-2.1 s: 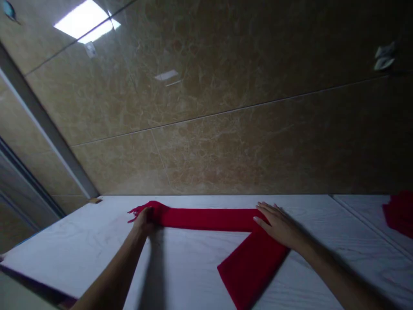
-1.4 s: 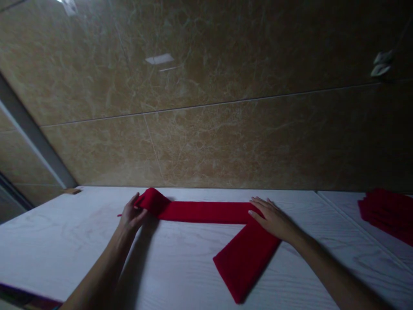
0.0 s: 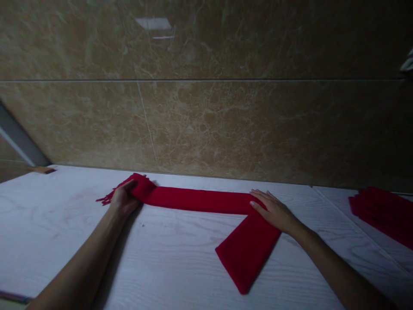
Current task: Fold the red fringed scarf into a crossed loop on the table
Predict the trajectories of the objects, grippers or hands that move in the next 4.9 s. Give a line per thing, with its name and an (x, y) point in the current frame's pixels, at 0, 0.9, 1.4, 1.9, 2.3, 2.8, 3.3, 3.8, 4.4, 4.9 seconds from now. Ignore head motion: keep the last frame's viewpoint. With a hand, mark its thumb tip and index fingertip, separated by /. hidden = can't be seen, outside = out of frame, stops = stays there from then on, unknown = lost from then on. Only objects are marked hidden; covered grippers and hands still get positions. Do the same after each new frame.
left hand: (138, 182)/(141, 174) (139, 181)/(142, 173) (140, 182)/(143, 173) (139, 181)/(143, 173) (139, 181)/(144, 173) (139, 181)/(144, 173) (139, 181)/(143, 172) (138, 181)/(144, 173) (139, 181)/(144, 173) (142, 176)/(148, 168)

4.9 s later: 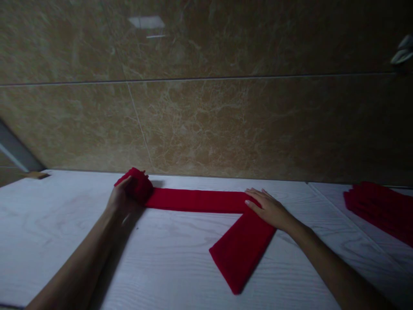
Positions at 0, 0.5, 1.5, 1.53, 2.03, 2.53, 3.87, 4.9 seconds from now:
red fringed scarf: (219, 203) (229, 210) (230, 230) (230, 230) (227, 219) (229, 233) (233, 243) (237, 244)
left hand: (135, 179)/(141, 170) (263, 256)/(279, 236) (224, 194)/(222, 200) (225, 194)/(221, 201) (203, 176)/(197, 194) (208, 187)/(199, 199) (220, 186)/(216, 190) (253, 215)/(250, 216)

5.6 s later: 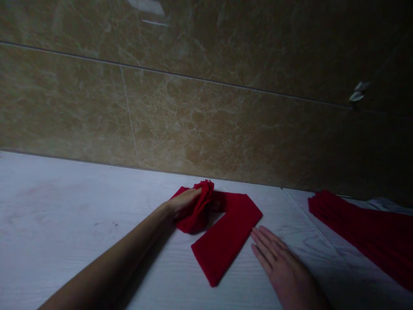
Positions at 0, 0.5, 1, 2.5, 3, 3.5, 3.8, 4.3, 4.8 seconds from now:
red fringed scarf: (221, 229) (217, 228) (216, 225) (218, 226) (218, 224) (222, 227) (222, 233) (224, 236) (218, 218)
left hand: (212, 189)/(214, 199) (223, 201)/(210, 211) (224, 204)/(208, 212) (217, 197)/(211, 207) (214, 201)/(212, 203) (222, 216)/(222, 213) (224, 224)/(225, 221) (233, 225)/(221, 222) (218, 203)/(209, 209)
right hand: (266, 250)/(254, 233) (257, 283)/(231, 268) (240, 261)/(235, 253) (224, 234)/(219, 227) unknown

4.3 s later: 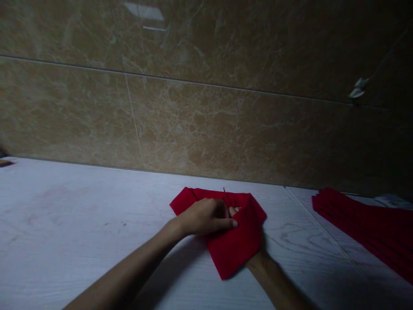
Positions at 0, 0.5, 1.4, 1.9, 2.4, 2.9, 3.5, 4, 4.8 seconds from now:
red fringed scarf: (227, 234) (221, 217) (224, 226) (226, 235) (225, 236) (223, 237) (221, 235) (227, 232) (224, 228)
left hand: (235, 223)/(224, 221) (220, 202)/(212, 208) (221, 210)/(214, 215) (223, 212)/(213, 216) (223, 215)/(213, 220) (186, 186)/(181, 192) (196, 183)/(190, 193) (200, 186)/(201, 182) (218, 199)/(219, 189)
right hand: (224, 217)/(220, 217) (224, 226)/(221, 219) (244, 280)/(235, 267) unknown

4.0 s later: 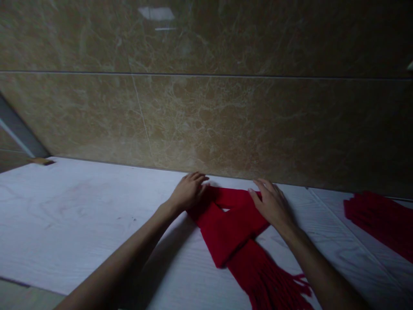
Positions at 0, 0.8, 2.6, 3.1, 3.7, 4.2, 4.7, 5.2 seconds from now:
red fringed scarf: (235, 235) (233, 231) (234, 232) (238, 237) (236, 237) (235, 234) (238, 231) (243, 229)
left hand: (207, 185)/(208, 181) (226, 199)/(228, 188) (211, 198)/(212, 193) (212, 199)/(213, 194) (212, 199)/(213, 193) (200, 184)/(197, 189) (199, 178)/(197, 179) (237, 218)/(241, 204)
right hand: (251, 189)/(251, 182) (238, 199)/(237, 189) unknown

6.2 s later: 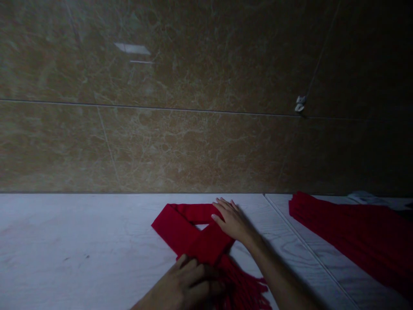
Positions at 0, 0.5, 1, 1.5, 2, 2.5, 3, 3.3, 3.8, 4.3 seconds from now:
red fringed scarf: (207, 244) (206, 249) (205, 257) (207, 255) (208, 248) (206, 245) (206, 246) (208, 252) (208, 255) (211, 255)
left hand: (203, 295)/(217, 282) (224, 241)/(234, 236) (227, 238)/(232, 233) (211, 251)/(220, 231) (206, 257)/(213, 230) (210, 253)/(218, 238) (211, 257)/(218, 240) (215, 270)/(222, 241) (217, 287)/(222, 243) (218, 290)/(223, 246)
right hand: (215, 214)/(212, 207) (213, 266)/(214, 253) (203, 278)/(202, 272) (229, 278)/(235, 278) (221, 252)/(218, 228) (222, 283)/(203, 276) (221, 293)/(203, 285) (220, 263)/(223, 265) (212, 255)/(220, 254) (224, 268)/(233, 275)

